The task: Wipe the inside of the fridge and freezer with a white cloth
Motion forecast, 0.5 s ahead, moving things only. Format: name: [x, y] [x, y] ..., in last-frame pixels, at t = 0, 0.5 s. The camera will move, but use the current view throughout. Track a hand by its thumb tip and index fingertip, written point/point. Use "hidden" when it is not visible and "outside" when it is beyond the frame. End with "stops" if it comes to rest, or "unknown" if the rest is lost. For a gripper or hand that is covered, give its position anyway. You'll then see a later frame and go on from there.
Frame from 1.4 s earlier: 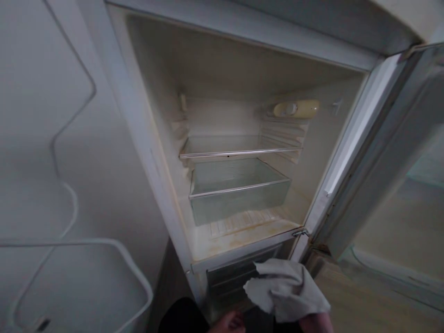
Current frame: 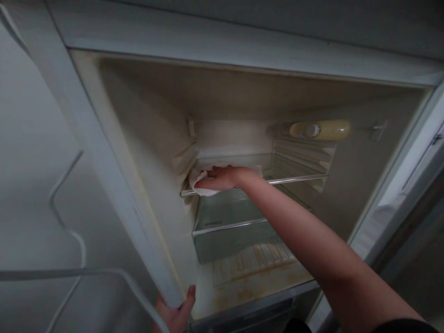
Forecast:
left hand: [192, 284]/[185, 292] [194, 284]/[187, 279]
right hand: [195, 186]/[203, 172] [205, 186]/[210, 174]

